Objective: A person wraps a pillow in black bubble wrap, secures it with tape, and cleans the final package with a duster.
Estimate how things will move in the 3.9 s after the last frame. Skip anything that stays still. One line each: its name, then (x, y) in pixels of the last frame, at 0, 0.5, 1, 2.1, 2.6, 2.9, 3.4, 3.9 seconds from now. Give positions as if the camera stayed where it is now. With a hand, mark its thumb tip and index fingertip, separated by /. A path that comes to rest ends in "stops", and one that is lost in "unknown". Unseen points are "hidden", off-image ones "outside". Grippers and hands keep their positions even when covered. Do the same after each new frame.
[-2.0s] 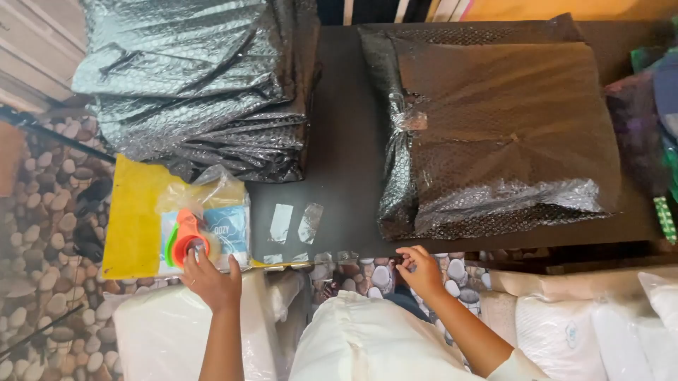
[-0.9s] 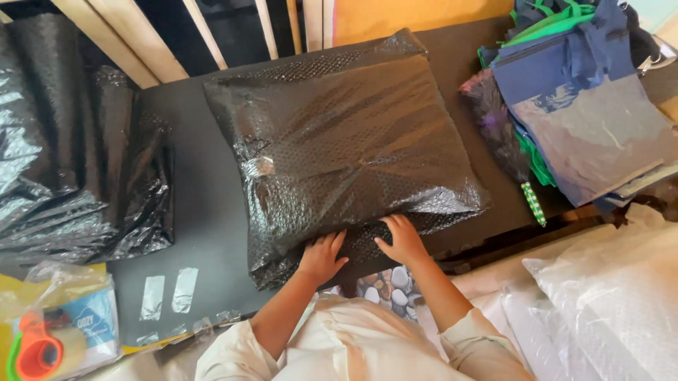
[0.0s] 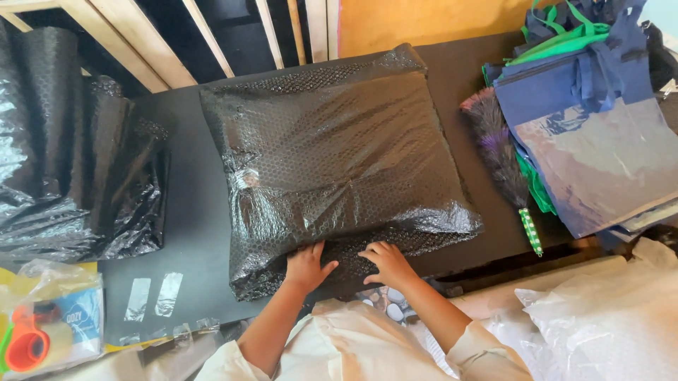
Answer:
left hand: (334, 263)/(321, 238) (332, 282)/(326, 243) (317, 270)/(325, 248) (321, 245)/(323, 242) (345, 243)/(333, 231) (368, 233)/(363, 229) (363, 230)/(362, 227) (301, 259)/(300, 254)
right hand: (366, 284)/(362, 255) (370, 253)/(368, 249) (406, 240)/(391, 226) (398, 224)/(401, 223) (396, 220)/(401, 222) (398, 222)/(402, 223) (373, 247)/(367, 239) (367, 238)/(365, 228)

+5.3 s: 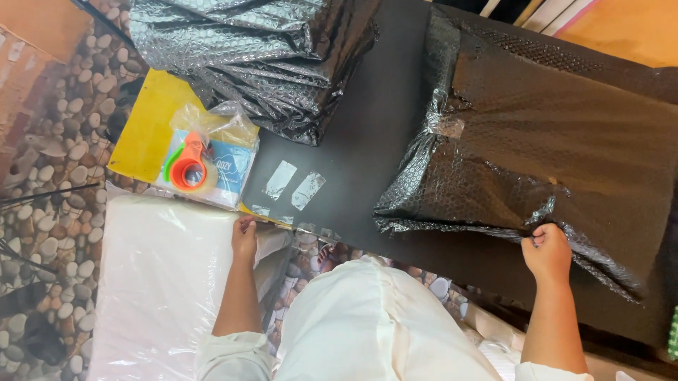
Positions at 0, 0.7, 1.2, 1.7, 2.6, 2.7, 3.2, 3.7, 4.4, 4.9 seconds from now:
pillow wrapped in black bubble wrap: (540, 153) (542, 155) (544, 156) (544, 153) (559, 164) (555, 163) (560, 163) (557, 162) (549, 159) (559, 160)
clear tape strip: (257, 211) (259, 215) (255, 223) (256, 244) (541, 249) (541, 248) (533, 241) (526, 240) (525, 232) (539, 226)
left hand: (252, 223)/(252, 218) (255, 224)/(254, 224) (255, 234)/(255, 235) (232, 242)/(230, 245) (527, 259)/(529, 251) (528, 257)/(528, 248) (511, 251)/(519, 244) (513, 246)/(522, 235) (515, 236)/(506, 230) (527, 235)/(533, 225)
right hand: (529, 240)/(535, 236) (530, 240)/(536, 238) (530, 240)/(535, 236) (528, 239)/(533, 234) (564, 264)/(536, 238) (547, 269)/(539, 237) (543, 253)/(547, 252) (544, 243)/(543, 243) (534, 238)/(552, 228) (550, 222)/(566, 218)

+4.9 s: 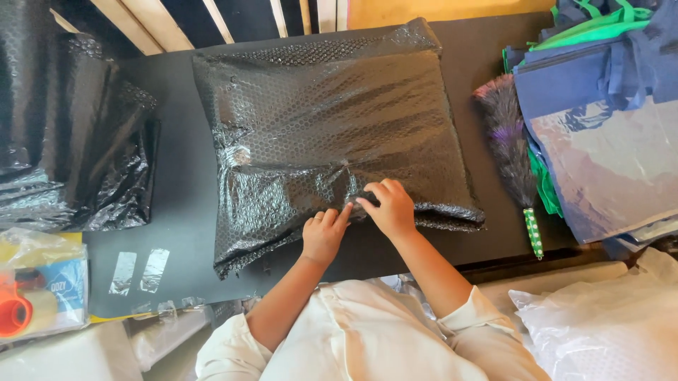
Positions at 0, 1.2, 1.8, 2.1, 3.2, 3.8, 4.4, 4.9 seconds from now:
pillow wrapped in black bubble wrap: (337, 144) (332, 140) (332, 141) (332, 142) (327, 135) (322, 132) (322, 133) (325, 141)
left hand: (349, 219)/(349, 208) (236, 282)/(229, 256) (236, 276)/(232, 269) (249, 268)/(247, 258) (263, 247)/(266, 237) (252, 229)/(240, 227) (247, 231)/(235, 225) (106, 326)/(103, 328)
right hand: (361, 199)/(367, 190) (256, 273)/(238, 258) (263, 260)/(249, 249) (266, 268)/(256, 253) (254, 237)/(258, 243) (255, 231)/(257, 217) (261, 225)/(259, 224) (263, 225)/(260, 223)

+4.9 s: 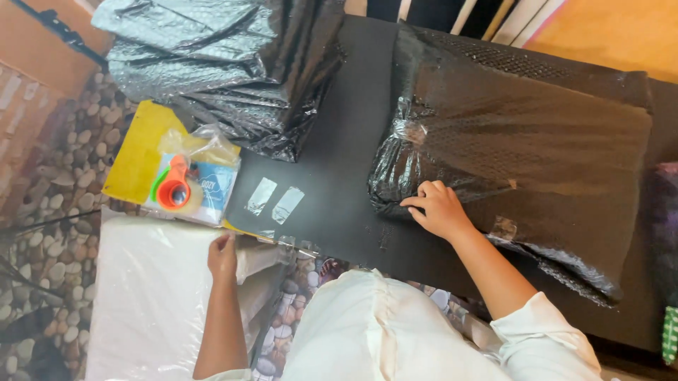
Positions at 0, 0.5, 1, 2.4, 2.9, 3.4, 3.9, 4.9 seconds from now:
clear tape strip: (267, 235) (266, 236) (269, 240) (389, 207) (394, 208) (394, 205) (393, 206) (398, 193)
left hand: (233, 236)/(227, 236) (260, 240)/(259, 239) (258, 242)/(258, 245) (387, 217)/(387, 212) (389, 216)/(390, 213) (392, 215)/(387, 205) (392, 214)/(381, 205) (395, 208)/(398, 193)
right hand: (411, 210)/(408, 207) (411, 210)/(407, 207) (410, 209)/(407, 207) (396, 215)/(402, 207) (401, 204)/(403, 200) (404, 209)/(408, 206) (406, 205)/(408, 204) (401, 206)/(405, 193)

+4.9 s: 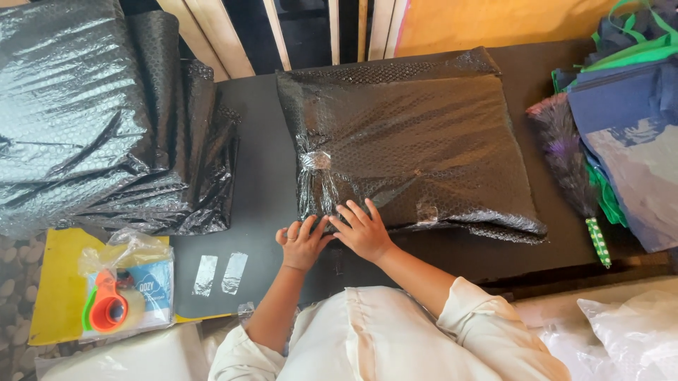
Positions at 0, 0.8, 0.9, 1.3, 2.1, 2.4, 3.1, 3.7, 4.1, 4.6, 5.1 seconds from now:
pillow wrapped in black bubble wrap: (407, 145) (405, 143) (406, 145) (397, 149) (376, 149) (370, 143) (373, 142) (371, 144) (375, 143) stops
clear tape strip: (328, 219) (266, 168) stops
left hand: (331, 234)/(326, 220) (336, 258)/(318, 222) (324, 248)/(323, 217) (280, 214)/(270, 187) (399, 265)/(420, 260) (390, 280)/(417, 246) (408, 278)/(402, 267) (410, 267)/(416, 262) (411, 249)/(416, 244) (421, 246)/(413, 242) (419, 248)/(416, 236)
right hand: (332, 231)/(330, 218) (509, 185)/(531, 171) (514, 191)/(537, 175) (485, 222)/(496, 200) (442, 282)/(455, 268) (420, 271)/(433, 264) (419, 278)/(417, 250) (412, 267)/(409, 255) (424, 263)/(423, 258) (434, 251)/(437, 237) (436, 246)/(439, 239)

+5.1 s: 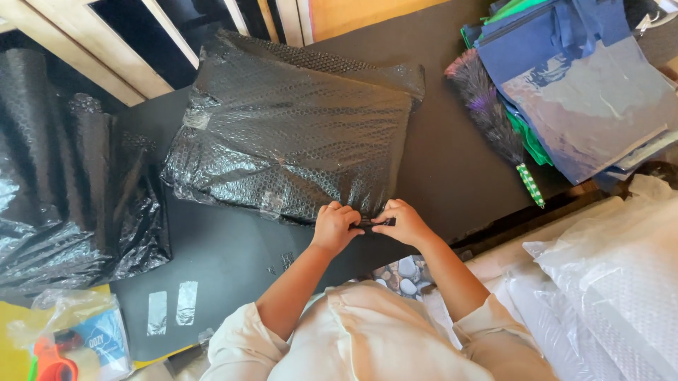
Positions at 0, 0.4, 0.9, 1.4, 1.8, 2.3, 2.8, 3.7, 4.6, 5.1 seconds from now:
clear tape strip: hidden (205, 337) (205, 337) (208, 343) (219, 343) (354, 256) (370, 230) (374, 217) stops
left hand: (361, 234)/(355, 224) (278, 252)/(275, 252) (198, 364)/(195, 367) (214, 353)/(214, 357) (222, 352)/(224, 348) (346, 256)/(347, 247) (358, 236)/(366, 219) (355, 230)/(364, 212) (367, 243)/(366, 214) (359, 239)/(363, 212)
right hand: (375, 230)/(377, 222) (375, 232)/(375, 222) (378, 230)/(376, 219) (379, 230)/(378, 219) (374, 228)/(372, 224) (373, 230)/(372, 221) (374, 229)/(373, 222) (364, 231)/(367, 220) (364, 180)/(360, 154) (371, 102)/(379, 87)

